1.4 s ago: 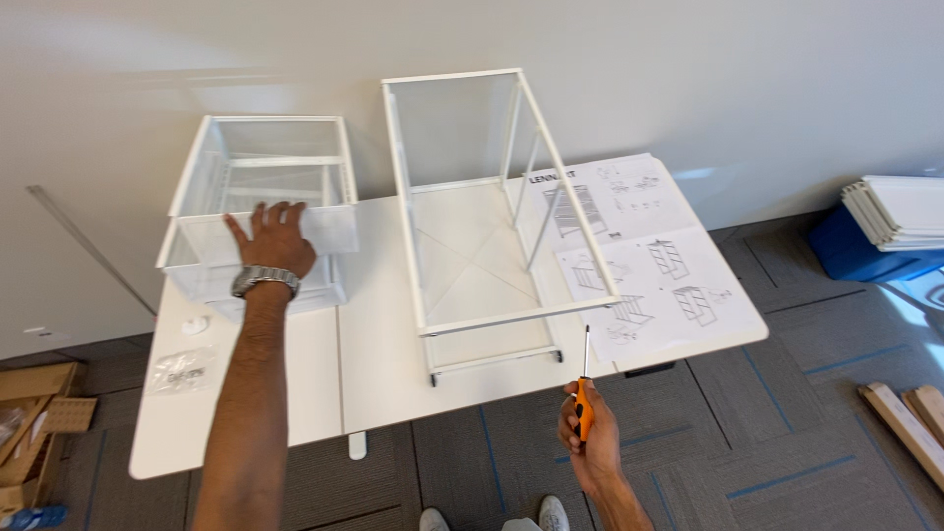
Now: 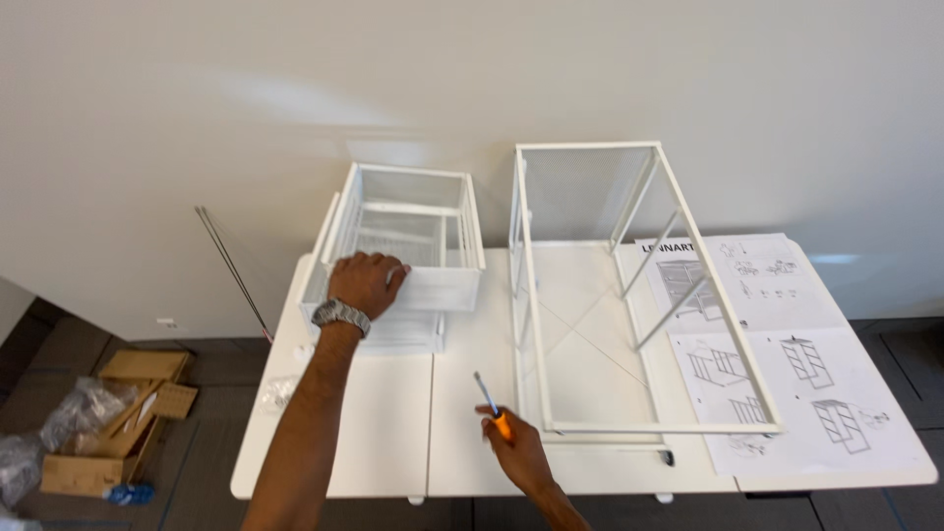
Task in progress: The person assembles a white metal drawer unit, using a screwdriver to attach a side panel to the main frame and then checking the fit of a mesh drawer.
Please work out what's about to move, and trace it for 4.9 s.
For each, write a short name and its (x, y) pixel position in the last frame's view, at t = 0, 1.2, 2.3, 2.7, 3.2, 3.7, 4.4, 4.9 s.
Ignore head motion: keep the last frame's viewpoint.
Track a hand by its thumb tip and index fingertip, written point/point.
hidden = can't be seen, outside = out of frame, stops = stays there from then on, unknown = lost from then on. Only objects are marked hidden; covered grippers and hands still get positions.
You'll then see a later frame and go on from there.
orange-handled screwdriver: (496, 413) (494, 297) (488, 322) (487, 400) (511, 452) (511, 452) (495, 449) (487, 448)
white mesh drawer: (404, 240) (404, 248) (351, 331) (347, 410) (393, 433) (410, 420) (407, 413) (402, 410)
left hand: (406, 271)/(396, 264) (330, 277)/(334, 252) (224, 326)/(226, 309) (227, 369)/(237, 351) (298, 378)/(310, 362) (334, 376)/(314, 354) (323, 386)/(326, 361) (319, 384)/(322, 360)
right hand: (482, 427)/(473, 418) (482, 280)/(476, 281) (476, 309)/(476, 294) (473, 400)/(470, 390) (496, 468)/(494, 443) (496, 471)/(497, 450) (480, 461)/(482, 441) (470, 452)/(479, 439)

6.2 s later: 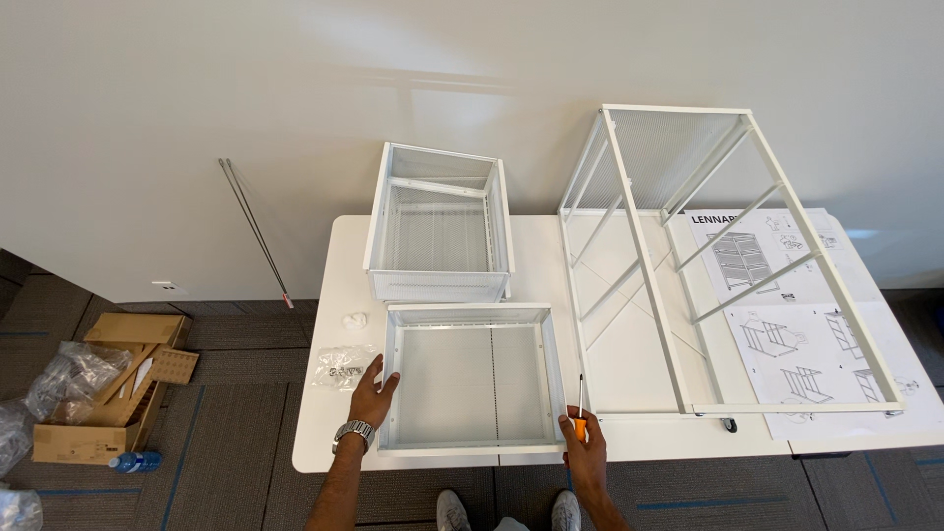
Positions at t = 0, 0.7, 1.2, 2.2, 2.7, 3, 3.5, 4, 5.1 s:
orange-handled screwdriver: (580, 417) (579, 418) (651, 447) (862, 465) (885, 466) (893, 468) (895, 468) (910, 469) (910, 473)
small metal screw: hidden hidden hidden (908, 414) (903, 412) (911, 416) (910, 416) (925, 420) (925, 422)
left hand: (395, 373)/(379, 355) (383, 374)/(367, 352) (447, 360)/(432, 333) (857, 411)/(874, 390) (833, 400)/(849, 381) (828, 397)/(840, 379) (825, 393)/(829, 377) stops
right hand: (564, 414)/(565, 411) (577, 418)/(566, 411) (650, 447)/(630, 433) (874, 479)/(848, 449) (897, 478)/(869, 448) (904, 478)/(881, 452) (906, 481)/(880, 455) (920, 481)/(893, 456) (922, 485)/(892, 460)

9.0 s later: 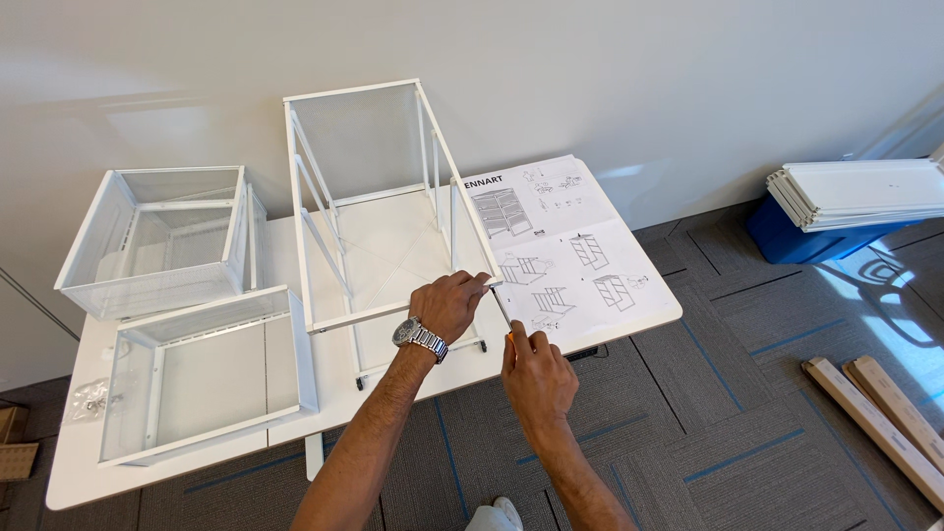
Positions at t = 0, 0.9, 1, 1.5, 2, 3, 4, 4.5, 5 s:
left hand: (481, 289)/(484, 284) (480, 291)/(484, 283) (480, 291)/(483, 282) (480, 289)/(483, 284) (480, 289)/(484, 280) (475, 287)/(494, 284) (481, 291)/(482, 277) (477, 291)/(485, 268) (464, 292)/(466, 272)
right hand: (508, 338)/(514, 326) (508, 336)/(503, 333) (509, 334)/(482, 342) (511, 337)/(514, 333) (504, 342)/(517, 336) (508, 336)/(516, 332) (513, 335)/(501, 336) (509, 326)/(490, 340) (496, 343)/(507, 351)

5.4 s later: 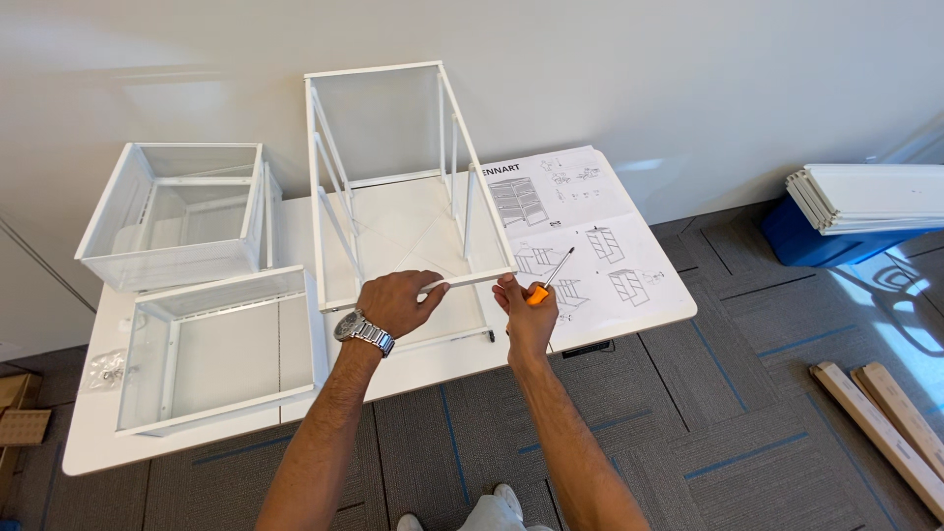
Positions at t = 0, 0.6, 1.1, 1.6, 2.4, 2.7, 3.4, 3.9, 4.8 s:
orange-handled screwdriver: (544, 288) (542, 284) (548, 290) (568, 330) (536, 321) (531, 321) (539, 332) (384, 370) (369, 358)
small metal screw: (501, 280) (510, 277) (512, 281) hidden hidden hidden hidden hidden (476, 320)
left hand: (444, 287)/(440, 281) (450, 287)/(448, 281) (448, 289)/(446, 281) (412, 297)/(410, 280) (390, 305)/(385, 293) (391, 306)/(386, 293) (291, 303)/(321, 268) (343, 314)/(357, 296) (357, 314)/(365, 297)
right hand: (509, 274)/(526, 291) (501, 277)/(527, 284) (506, 282)/(533, 290) (537, 327)/(556, 332) (525, 331)/(532, 327) (522, 331)/(527, 326) (534, 329)/(525, 336) (382, 375)/(377, 362) (363, 363)/(358, 357)

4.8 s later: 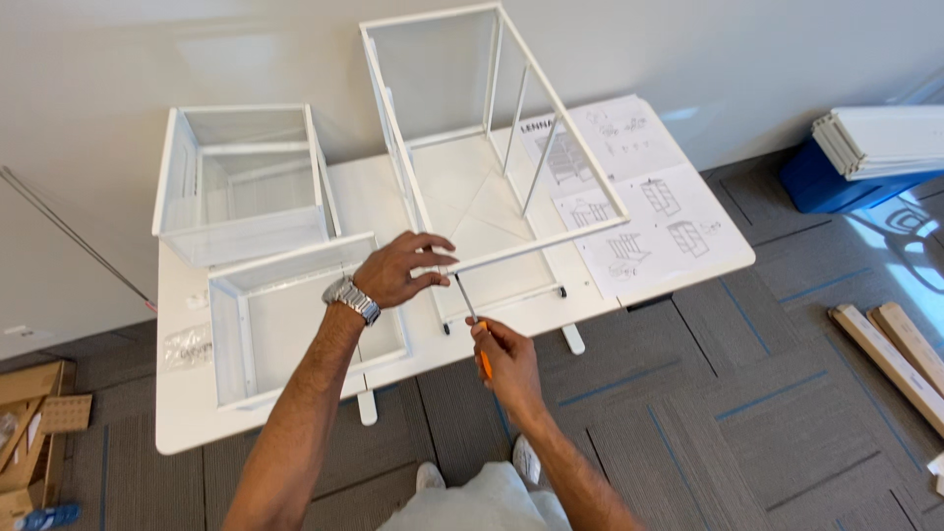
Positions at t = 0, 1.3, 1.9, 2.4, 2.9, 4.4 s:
left hand: (451, 281)/(456, 263) (443, 269)/(455, 265) stops
right hand: (476, 329)/(464, 324) (477, 337)/(466, 324) (468, 331)/(483, 307) (469, 330)/(461, 322) (483, 328)/(457, 334) (461, 324)/(466, 322)

